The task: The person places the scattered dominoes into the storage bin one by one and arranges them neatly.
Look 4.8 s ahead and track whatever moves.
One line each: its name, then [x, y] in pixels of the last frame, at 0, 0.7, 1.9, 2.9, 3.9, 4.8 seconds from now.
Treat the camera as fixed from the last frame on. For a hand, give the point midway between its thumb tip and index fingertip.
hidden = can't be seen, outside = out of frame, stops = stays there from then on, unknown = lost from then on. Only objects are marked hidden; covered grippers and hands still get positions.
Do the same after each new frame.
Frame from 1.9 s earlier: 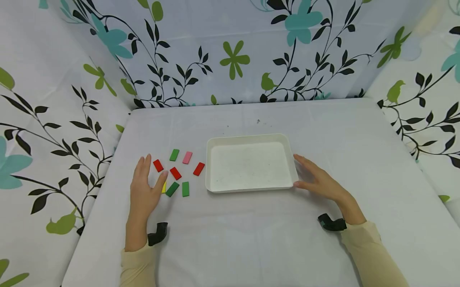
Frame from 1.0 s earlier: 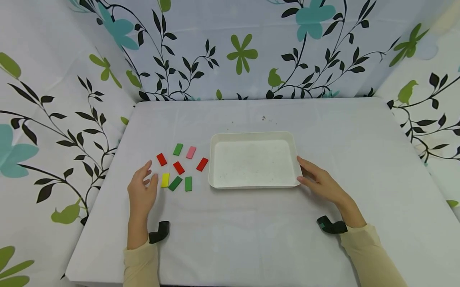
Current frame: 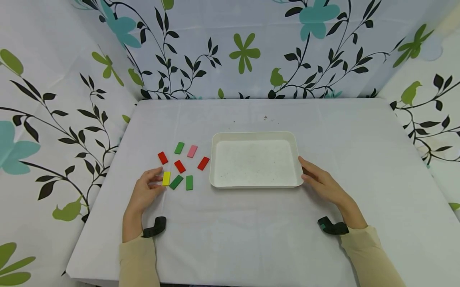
yellow domino: [166, 179] [167, 178] [167, 166] [267, 149] [289, 154] [290, 159]
left hand: [160, 177] [162, 178] [164, 165] [264, 149] [284, 153] [284, 163]

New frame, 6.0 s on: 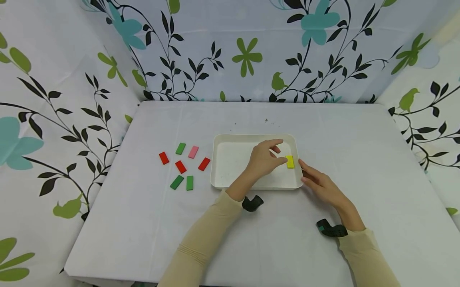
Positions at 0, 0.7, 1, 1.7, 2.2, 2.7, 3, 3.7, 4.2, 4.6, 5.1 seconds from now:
left hand: [280, 149] [193, 134] [154, 138] [151, 154] [156, 157] [158, 159] [159, 160] [159, 159] [159, 158] [159, 157] [160, 150]

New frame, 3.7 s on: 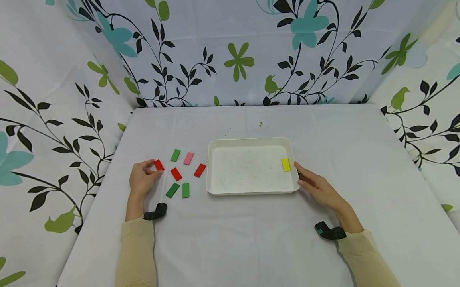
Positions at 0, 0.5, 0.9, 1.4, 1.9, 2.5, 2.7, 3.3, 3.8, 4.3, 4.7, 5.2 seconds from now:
red domino: [158, 165] [157, 164] [156, 164] [157, 157] [183, 145] [230, 143] [241, 145] [267, 155] [277, 160] [279, 163] stops
left hand: [154, 166] [154, 165] [153, 164] [154, 157] [178, 144] [226, 142] [237, 144] [262, 155] [271, 159] [273, 161] stops

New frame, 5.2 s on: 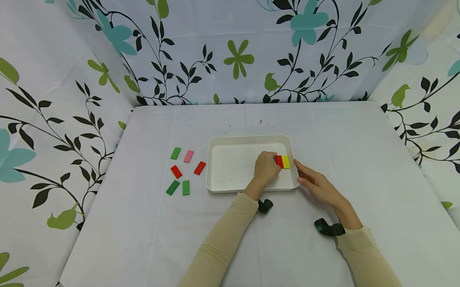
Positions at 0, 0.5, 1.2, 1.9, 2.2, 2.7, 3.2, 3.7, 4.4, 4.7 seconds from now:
left hand: [273, 160] [273, 161] [275, 150] [222, 144] [189, 144] [164, 173] [166, 186] [169, 187] stops

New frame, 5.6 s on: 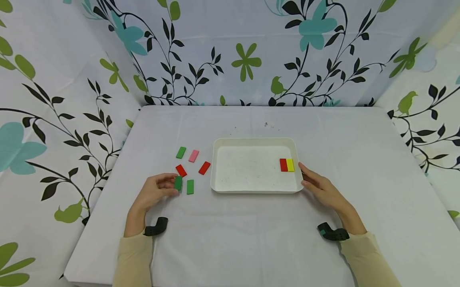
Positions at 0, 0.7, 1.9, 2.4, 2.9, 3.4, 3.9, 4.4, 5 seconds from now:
dark green domino: [178, 183] [193, 162] [269, 152] [276, 159] [277, 163] stops
left hand: [174, 183] [190, 163] [264, 152] [272, 158] stops

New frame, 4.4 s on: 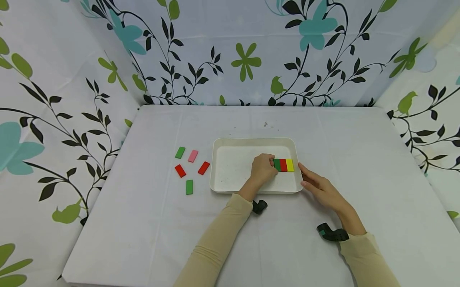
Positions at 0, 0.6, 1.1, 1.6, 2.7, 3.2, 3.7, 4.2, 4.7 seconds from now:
left hand: [271, 164] [272, 161] [252, 148] [199, 137] [167, 163] [172, 169] [174, 171] stops

